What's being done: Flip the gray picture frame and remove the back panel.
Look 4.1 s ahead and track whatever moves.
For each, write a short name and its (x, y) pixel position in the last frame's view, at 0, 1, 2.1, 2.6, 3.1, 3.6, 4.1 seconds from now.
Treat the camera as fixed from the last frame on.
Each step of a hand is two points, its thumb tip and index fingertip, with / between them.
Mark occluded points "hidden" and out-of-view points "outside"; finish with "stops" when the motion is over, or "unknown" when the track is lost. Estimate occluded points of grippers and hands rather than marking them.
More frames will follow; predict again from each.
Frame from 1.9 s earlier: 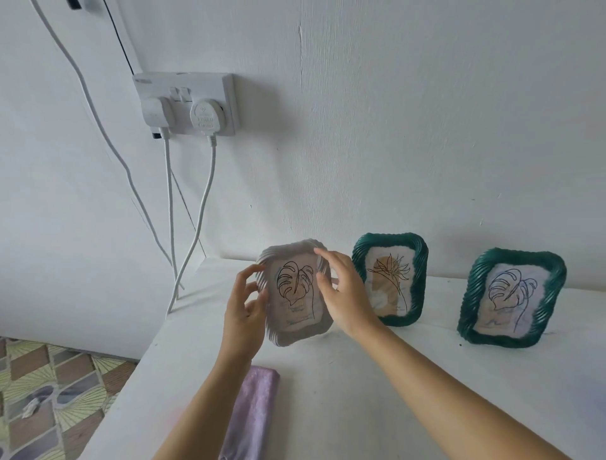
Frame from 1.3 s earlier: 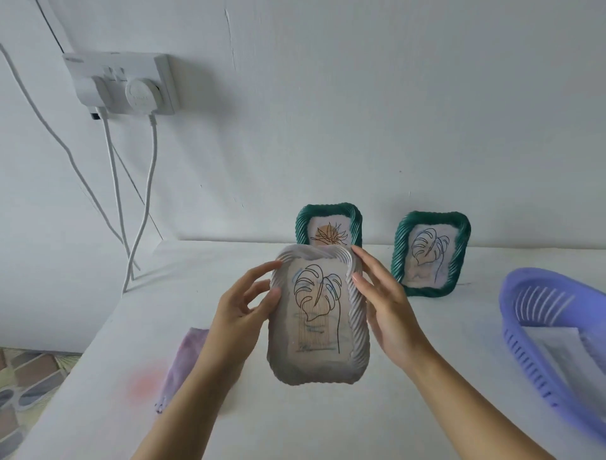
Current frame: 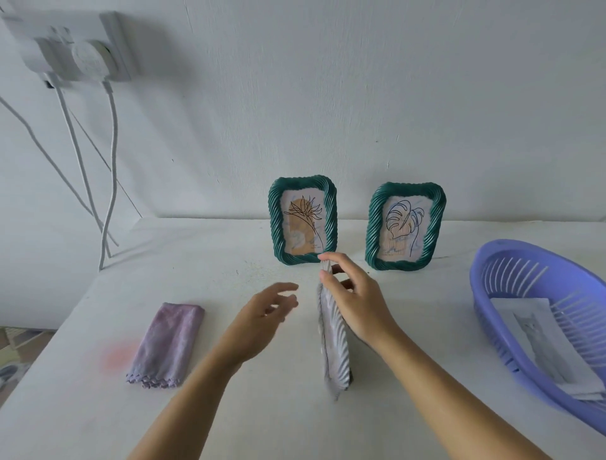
gray picture frame: (334, 332) (316, 347) stops
left hand: (293, 296)/(302, 288) (282, 354)/(283, 330) (292, 323)/(286, 307) (292, 323)/(287, 301) (294, 322)/(290, 298) (281, 350)/(283, 329) (286, 377)/(283, 350)
right hand: (323, 272)/(317, 259) (318, 331)/(313, 308) (337, 322)/(338, 302) (336, 322)/(338, 301) (337, 321)/(337, 297) (353, 350)/(348, 329) (343, 380)/(351, 341)

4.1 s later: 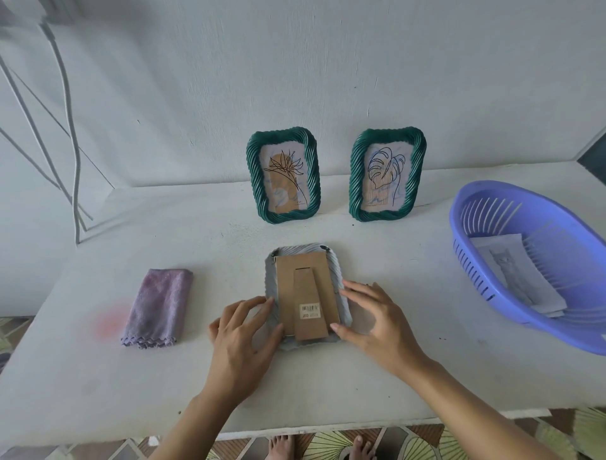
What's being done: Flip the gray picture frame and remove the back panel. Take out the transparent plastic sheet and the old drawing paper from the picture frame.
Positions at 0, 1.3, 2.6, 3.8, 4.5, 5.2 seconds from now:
brown cardboard back panel: (306, 295) (306, 295) (289, 274) (225, 303) stops
left hand: (279, 325)/(274, 303) (279, 297)/(279, 281) (282, 265)/(288, 253) (241, 285)/(236, 289) (286, 270)/(282, 251) (283, 270)/(277, 251)
right hand: (333, 322)/(339, 288) (341, 288)/(337, 281) (343, 279)/(335, 267) (323, 281)/(320, 262) (315, 270)/(313, 249) (316, 272)/(312, 252)

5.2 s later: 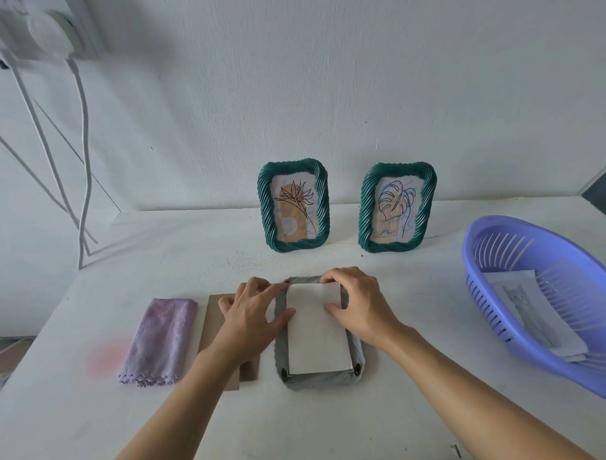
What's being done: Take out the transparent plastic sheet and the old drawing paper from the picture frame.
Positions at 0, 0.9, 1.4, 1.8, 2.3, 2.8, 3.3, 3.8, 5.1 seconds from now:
old drawing paper with clear plastic sheet: (318, 327) (315, 320) (370, 296) (419, 309) (462, 318) (482, 333) (475, 329) stops
purple plastic basket: (540, 302) (540, 302) (540, 302) (546, 304) (566, 297) (566, 301) (555, 304) (558, 308) (560, 310)
left hand: (292, 303)/(286, 282) (297, 302)/(295, 293) (347, 280)/(343, 268) (398, 290)/(396, 274) (442, 302)/(430, 275) (460, 322)/(460, 306) (459, 338)/(455, 321) (447, 292)/(451, 280) (490, 279)/(472, 249)
right hand: (326, 306)/(322, 284) (341, 283)/(341, 275) (460, 285)/(462, 260) (488, 307)/(480, 271) (525, 285)/(523, 256) (514, 291)/(509, 262) (493, 304)/(487, 271) (489, 303)/(481, 275) (511, 294)/(519, 279)

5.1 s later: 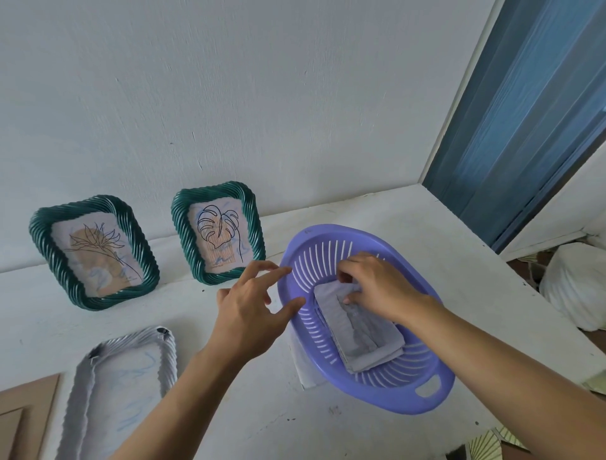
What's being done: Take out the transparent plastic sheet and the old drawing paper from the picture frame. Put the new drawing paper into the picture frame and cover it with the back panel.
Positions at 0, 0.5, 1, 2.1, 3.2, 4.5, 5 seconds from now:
gray picture frame: (118, 396) (118, 396) (118, 396) (123, 410) (136, 406) stops
new white drawing paper with gray sketch: (358, 322) (358, 324) (338, 286) (47, 416) (116, 405) stops
left hand: (303, 298)/(291, 267) (304, 299)/(291, 267) (304, 296)/(297, 274) (26, 404)/(47, 396) (98, 430)/(122, 389) (86, 440)/(106, 390) (71, 452)/(99, 391)
right hand: (345, 300)/(347, 285) (347, 280)/(349, 283) (347, 246)/(345, 250) (173, 366)/(164, 349) (172, 382)/(155, 377) (149, 415)/(151, 383) (146, 418)/(150, 383)

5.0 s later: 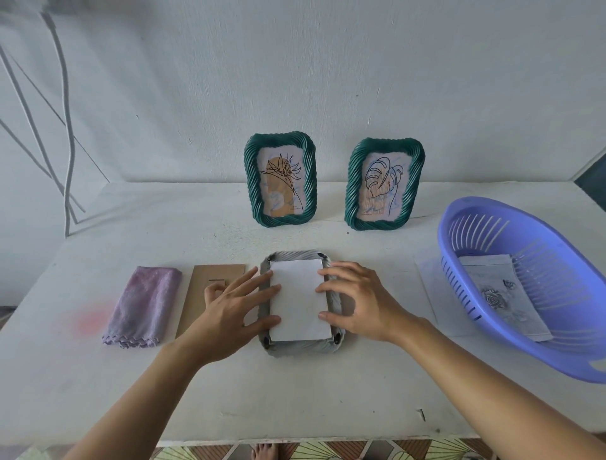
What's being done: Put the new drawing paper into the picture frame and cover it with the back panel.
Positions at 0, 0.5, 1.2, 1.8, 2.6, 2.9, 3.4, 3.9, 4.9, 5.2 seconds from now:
brown cardboard back panel: (206, 297) (206, 297) (220, 305) (218, 307) (261, 300) (293, 303) (288, 307) (288, 306) (298, 300) (299, 302)
new white drawing paper with gray sketch: (299, 300) (299, 301) (299, 302) (299, 301) (304, 300) (322, 303) (321, 305) (323, 303) hidden hidden
left hand: (277, 316)/(281, 284) (278, 323)/(280, 284) (220, 296)/(220, 282) (219, 309)/(220, 307) (260, 292)/(267, 275) (295, 292)/(294, 294) (288, 303)/(293, 285) (286, 350)/(288, 300) (299, 338)/(294, 294) (303, 344)/(296, 298)
right hand: (319, 313)/(317, 290) (321, 314)/(318, 291) (321, 315)/(318, 290) (319, 315)/(319, 291) (319, 315)/(318, 290) (320, 315)/(319, 286) (320, 313)/(320, 287) (319, 313)/(318, 286) (327, 305)/(324, 280) (323, 308)/(323, 279)

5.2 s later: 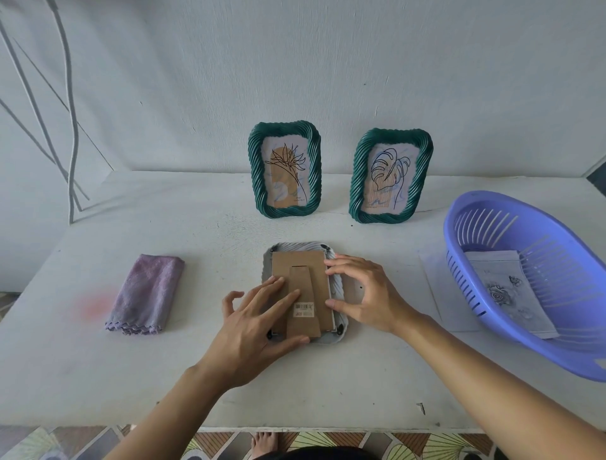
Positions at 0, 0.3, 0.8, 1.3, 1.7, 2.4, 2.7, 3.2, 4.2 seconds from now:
left hand: (304, 335)/(298, 289) (305, 336)/(298, 286) (305, 337)/(286, 283) (304, 338)/(287, 298) (302, 338)/(283, 294) (278, 308)/(284, 300) (281, 288)/(281, 282) (288, 270)/(277, 243) (286, 275)/(277, 248)
right hand: (325, 299)/(326, 271) (326, 299)/(327, 270) (324, 301)/(328, 271) (326, 301)/(328, 276) (326, 299)/(329, 277) (329, 292)/(329, 275) (324, 290)/(326, 276) (317, 270)/(322, 252) (314, 268)/(321, 242)

